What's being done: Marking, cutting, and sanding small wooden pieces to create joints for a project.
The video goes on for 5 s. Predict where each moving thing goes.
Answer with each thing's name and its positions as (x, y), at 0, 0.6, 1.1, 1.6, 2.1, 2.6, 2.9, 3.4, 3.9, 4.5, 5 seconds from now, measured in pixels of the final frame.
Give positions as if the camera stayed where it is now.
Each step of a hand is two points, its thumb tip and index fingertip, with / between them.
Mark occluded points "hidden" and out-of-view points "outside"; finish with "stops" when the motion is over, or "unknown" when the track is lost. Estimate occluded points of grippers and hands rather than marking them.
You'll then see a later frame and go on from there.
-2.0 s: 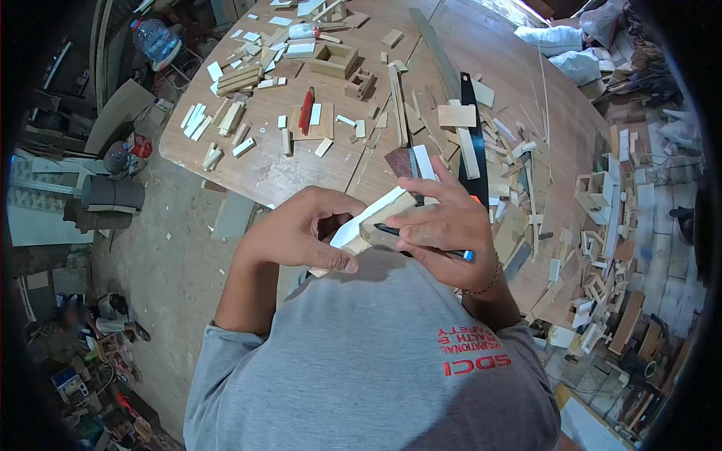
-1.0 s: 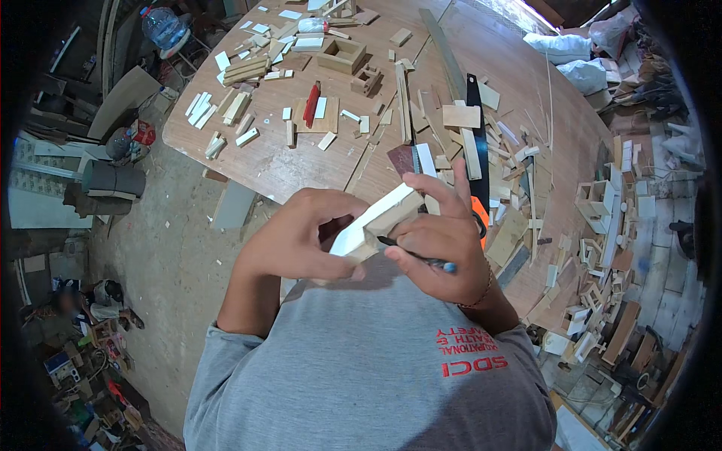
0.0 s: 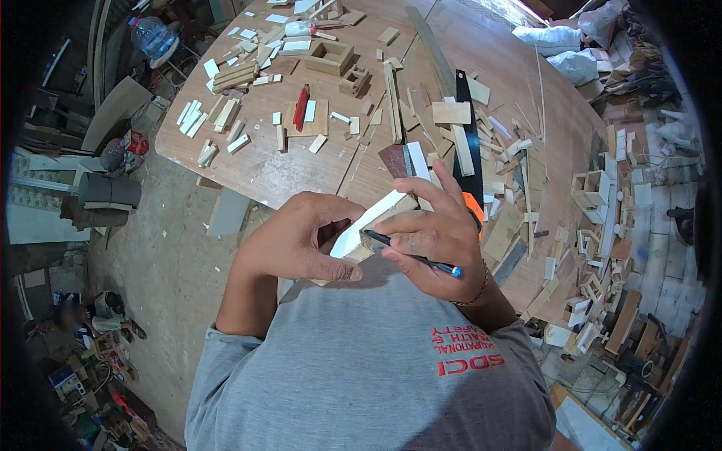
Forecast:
black pencil with blue end: (413, 253) (419, 264) (452, 219) (458, 208) (385, 195) (301, 217) (301, 255) (276, 179) (295, 180) (269, 206) (276, 218)
red utility knife: (301, 107) (301, 107) (301, 107) (301, 107) (301, 107) (301, 107) (304, 104) (339, 138) (391, 150) (315, 198) (326, 201)
long notched wooden block with white face: (368, 231) (365, 237) (370, 195) (367, 192) (362, 191) (355, 190) stops
left hand: (353, 275)/(369, 226) (352, 272)/(371, 228) (362, 230)/(359, 206) (373, 214)/(360, 193) (371, 172)/(392, 173) (297, 210)/(310, 216) (299, 252)/(312, 253) (275, 171)/(289, 172) (297, 162)/(306, 160) (280, 206)/(292, 189) (314, 222)/(296, 188)
right hand: (389, 251)/(398, 246) (401, 267)/(403, 267) (418, 226)/(429, 220) (438, 206)/(448, 203) (382, 194)/(378, 182) (300, 124)/(308, 122) (299, 120)/(312, 114) (357, 160)/(336, 139) (398, 175)/(391, 144) (313, 234)/(327, 179) (318, 230)/(336, 183)

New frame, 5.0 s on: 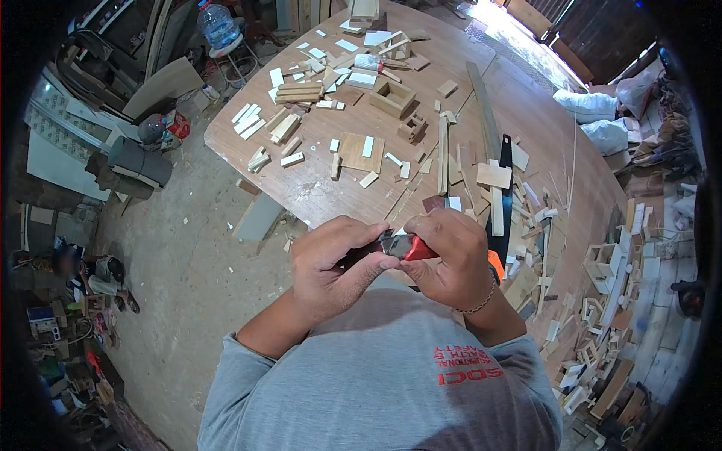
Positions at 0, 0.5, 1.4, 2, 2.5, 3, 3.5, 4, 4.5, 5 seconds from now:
black pencil with blue end: (361, 250) (362, 243) (377, 233) (376, 228) (373, 247) (373, 266) (381, 272) (389, 264) (382, 261) (387, 265)
red utility knife: (412, 247) (417, 236) (423, 233) (423, 242) (426, 255) (424, 273) (430, 276) (433, 269) (437, 260) (433, 270)
left hand: (393, 260)/(385, 229) (392, 244)/(384, 226) (389, 232)/(401, 220) (381, 232)/(392, 217) (387, 249)/(397, 229) (393, 269)/(399, 250) (411, 284)/(405, 254) (413, 277)/(406, 249) (409, 268)/(406, 245) (404, 269)/(414, 248)
right hand: (392, 267)/(412, 231) (394, 253)/(417, 217) (402, 248)/(415, 218) (405, 256)/(414, 231) (401, 269)/(417, 244) (403, 284)/(419, 257) (408, 285)/(425, 263) (410, 278)/(428, 255) (410, 268)/(433, 251) (409, 280)/(430, 260)

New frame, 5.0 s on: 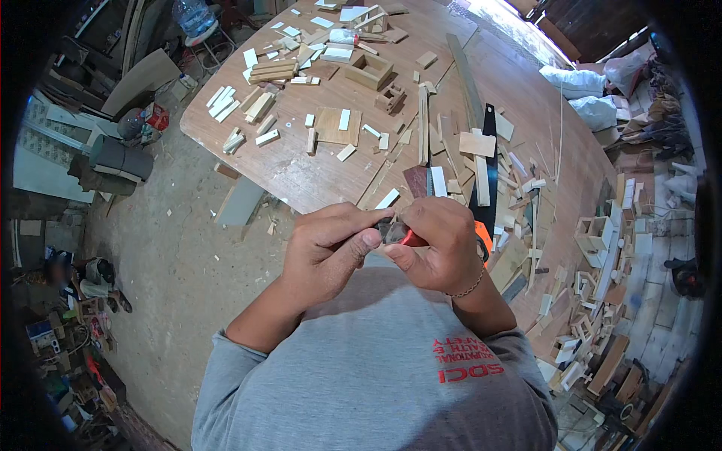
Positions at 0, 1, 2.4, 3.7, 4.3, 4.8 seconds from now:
black pencil with blue end: (359, 233) (350, 218) (356, 203) (494, 228) (458, 221) (455, 218)
red utility knife: (408, 236) (429, 207) (405, 128) stops
long notched wooden block with white face: (386, 202) (386, 202) (386, 202) (413, 186) (467, 161) (437, 159)
short wooden block with white face: (375, 215) (375, 215) hidden (386, 201) (401, 183) (398, 198)
left hand: (378, 237)/(388, 214) (350, 211)/(377, 198) (318, 186)/(326, 181) (395, 198)/(401, 193) (384, 172)/(427, 161) (415, 210)/(413, 167)
right hand: (383, 249)/(407, 227) (408, 213)/(424, 204) (393, 218)/(368, 183) (488, 223)/(478, 229) (424, 220)/(436, 195) (427, 225)/(434, 207)

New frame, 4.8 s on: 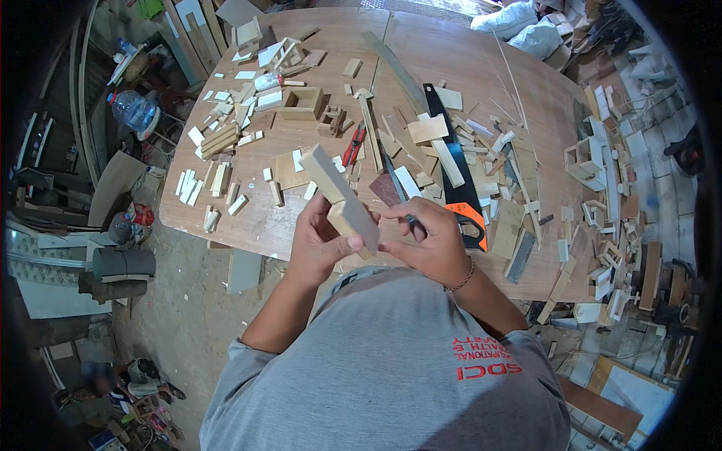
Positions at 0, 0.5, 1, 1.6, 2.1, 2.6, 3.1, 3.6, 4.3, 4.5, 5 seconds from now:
black pencil with blue end: (413, 223) (446, 245) (406, 262) (432, 253) (408, 258) (424, 259) (414, 266) (414, 259) (414, 266) (409, 262) (410, 270)
long notched wooden block with white face: (340, 196) (351, 227) (354, 248) (337, 219) (367, 246) (368, 251) (366, 269) (355, 284) (356, 289) stops
left hand: (359, 239)/(353, 194) (368, 275)/(359, 214) (361, 293)/(367, 235) (342, 268)/(341, 207) (358, 288)/(371, 236) (359, 287)/(371, 235) (359, 300)/(380, 250) (353, 305)/(377, 260) (354, 313)/(381, 275) stops
right hand: (388, 241)/(388, 222) (443, 243)/(424, 237) (395, 264)/(392, 253) (404, 265)/(414, 254) (392, 272)/(392, 255) (405, 268)/(410, 259) (401, 272)/(396, 266) (393, 279)/(394, 271) (391, 287)/(395, 277) stops

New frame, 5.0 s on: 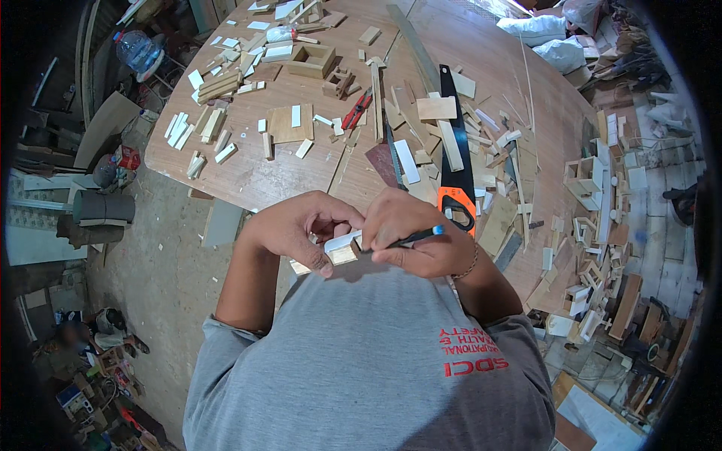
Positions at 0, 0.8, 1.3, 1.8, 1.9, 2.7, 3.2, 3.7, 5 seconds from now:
black pencil with blue end: (404, 240) (399, 242) (432, 205) (430, 181) (432, 176) (422, 174) (372, 168) (371, 92) (349, 82)
long notched wooden block with white face: (340, 250) (342, 258) (341, 191) (341, 150) (340, 133) (337, 97) (321, 170) (294, 199) (308, 233)
left hand: (329, 280)/(366, 243) (333, 282)/(366, 250) (329, 213)/(350, 189) (347, 160)/(348, 156) (348, 142)/(349, 141) (340, 104)/(343, 102) (317, 171)/(332, 172) (294, 202)/(306, 199) (304, 238)/(311, 246)
right hand: (377, 255)/(386, 245) (377, 259)/(383, 250) (397, 235)/(402, 222) (426, 180)/(420, 186) (426, 175)/(420, 183) (416, 171)/(410, 178) (368, 165)/(364, 171) (360, 93)/(358, 95) (393, 211)/(396, 198)

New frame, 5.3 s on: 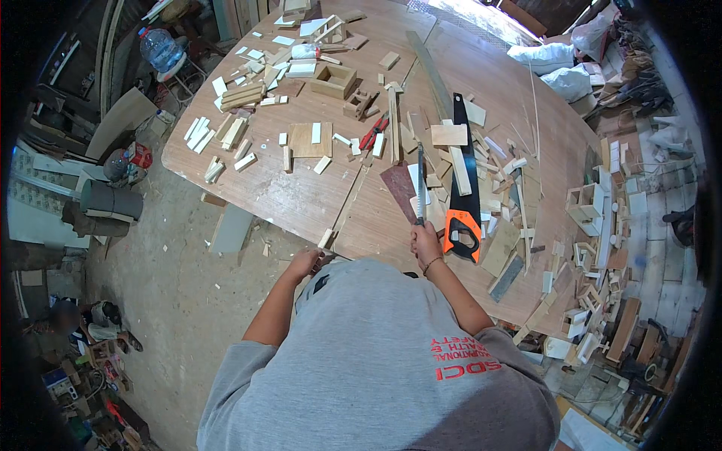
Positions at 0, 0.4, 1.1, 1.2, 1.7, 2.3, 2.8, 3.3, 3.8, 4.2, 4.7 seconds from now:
long notched wooden block with white face: (323, 244) (323, 241) (325, 239) (326, 239) (329, 238) (327, 248) (313, 267) (301, 278) (323, 261) (331, 251) (334, 243)
long metal file: (421, 187) (405, 175) (343, 215) (344, 214) (347, 214) (328, 202) (304, 215) (299, 236) (321, 173) (328, 186) (313, 247)
left hand: (319, 250)/(323, 258) (322, 245)/(326, 252) (324, 244)/(328, 253) (324, 243)/(328, 252) (332, 244)/(330, 247) (325, 254)/(329, 258) (311, 275)/(317, 278) (302, 286)/(308, 288) (320, 268)/(326, 271) (329, 258)/(333, 263) (332, 249)/(335, 258)
right hand: (412, 228)/(414, 228) (409, 221)/(409, 219) (376, 248)/(377, 241) (377, 248)/(379, 241) (379, 242)/(380, 236) (363, 237)/(362, 232) (338, 242)/(347, 232) (331, 254)/(337, 244) (340, 208)/(349, 202) (354, 215)/(358, 214) (358, 258)/(357, 250)

